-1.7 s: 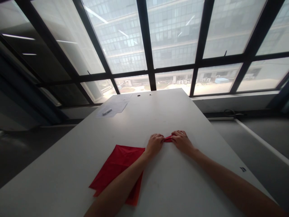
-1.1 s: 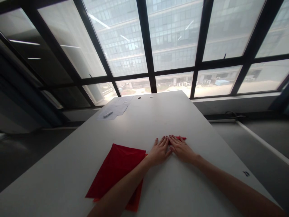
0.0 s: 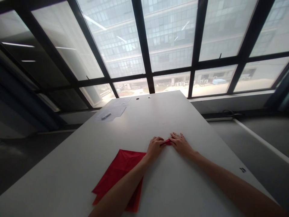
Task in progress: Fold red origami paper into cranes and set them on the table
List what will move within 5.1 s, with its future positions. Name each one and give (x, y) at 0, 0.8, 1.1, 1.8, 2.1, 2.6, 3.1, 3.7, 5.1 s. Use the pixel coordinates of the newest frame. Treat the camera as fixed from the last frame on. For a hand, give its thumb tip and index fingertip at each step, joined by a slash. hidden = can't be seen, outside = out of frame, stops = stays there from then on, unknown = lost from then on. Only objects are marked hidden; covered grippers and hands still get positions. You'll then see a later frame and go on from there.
red origami crane: (168, 142) (169, 142) (168, 142) (169, 142) (167, 144) (169, 140) (170, 135) stops
right hand: (171, 142)/(168, 139) (171, 143)/(168, 138) (170, 144)/(169, 140) (171, 142)/(168, 140) (171, 143)/(167, 142) (171, 138)/(175, 127) (170, 137)/(169, 138) stops

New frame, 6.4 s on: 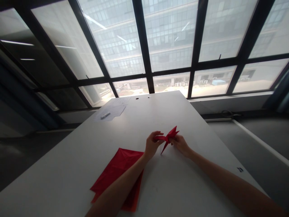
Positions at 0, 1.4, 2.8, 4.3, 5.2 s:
red origami crane: (170, 136) (165, 137) (161, 135) (164, 138) (165, 138)
left hand: (164, 140)/(160, 133) (165, 139)/(167, 139) (163, 137)/(164, 136) (168, 145)/(169, 143) (167, 140)/(169, 140)

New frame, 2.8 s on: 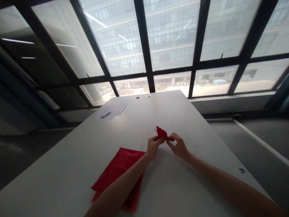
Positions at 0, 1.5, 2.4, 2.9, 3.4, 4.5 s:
red origami crane: (162, 134) (165, 138) (165, 137) (167, 139) (168, 142) (165, 138)
left hand: (164, 137)/(164, 136) (169, 144)/(170, 143) (168, 140)/(170, 140) (170, 143)/(170, 144) (171, 144)/(170, 147) (164, 136)/(165, 137)
right hand: (167, 140)/(167, 141) (169, 140)/(170, 141) (169, 137)/(167, 139) (171, 135)/(170, 137) (170, 136)/(169, 139) (168, 139)/(168, 141)

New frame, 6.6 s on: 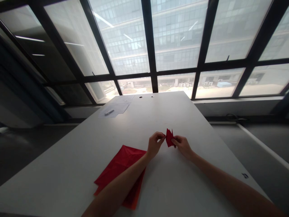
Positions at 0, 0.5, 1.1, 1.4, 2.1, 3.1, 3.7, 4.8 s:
red origami crane: (170, 138) (169, 138) (169, 138) (169, 140) (166, 144) (166, 137) (170, 135) (168, 138)
left hand: (165, 137)/(164, 137) (166, 137)/(164, 136) (169, 140)/(169, 137) (169, 140)/(169, 140) (166, 137)/(167, 140) (166, 138)/(163, 129) (168, 141)/(172, 139) (169, 141)/(167, 134)
right hand: (171, 139)/(170, 140) (171, 139)/(170, 140) (171, 139)/(170, 140) (170, 140)/(170, 142) (168, 144)/(168, 147) (170, 142)/(169, 143) (171, 139)/(171, 139) (170, 140)/(171, 141)

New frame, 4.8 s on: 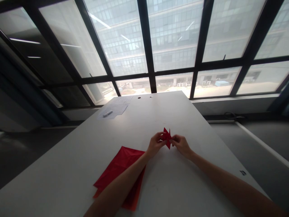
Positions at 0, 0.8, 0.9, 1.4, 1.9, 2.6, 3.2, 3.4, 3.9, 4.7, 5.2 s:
red origami crane: (167, 138) (168, 141) (168, 141) (168, 141) (169, 141) (168, 139) (173, 121) (172, 113) (156, 115) stops
left hand: (168, 141)/(166, 134) (168, 140)/(169, 141) (168, 140)/(169, 141) (166, 137)/(168, 140) (168, 139)/(169, 137) (169, 143)/(164, 129) (159, 139)/(157, 130) (159, 139)/(158, 131) (159, 139)/(159, 133) (155, 131)/(156, 127) (126, 144)/(129, 140)
right hand: (169, 140)/(170, 141) (169, 139)/(169, 140) (170, 139)/(169, 140) (170, 138)/(169, 139) (171, 137)/(170, 137) (170, 138)/(171, 139) (175, 118)/(176, 118) (173, 111)/(174, 112) (157, 113)/(156, 112) (164, 115)/(162, 114) (137, 165)/(135, 154)

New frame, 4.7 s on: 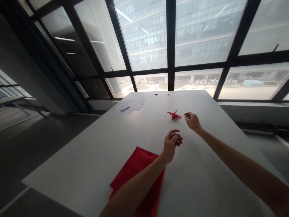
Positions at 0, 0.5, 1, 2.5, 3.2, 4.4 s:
red square paper sheet: (138, 172) (138, 172) (149, 161) (190, 149) (193, 153) (200, 161)
left hand: (178, 137)/(179, 132) (146, 149)/(148, 144) (149, 178)/(155, 169) (180, 139)/(173, 131) (189, 154)/(186, 139) (182, 144)/(183, 140)
right hand: (185, 118)/(183, 116) (154, 172)/(152, 159) (167, 149)/(165, 148) (194, 146)/(195, 136) (198, 143)/(195, 134) unknown

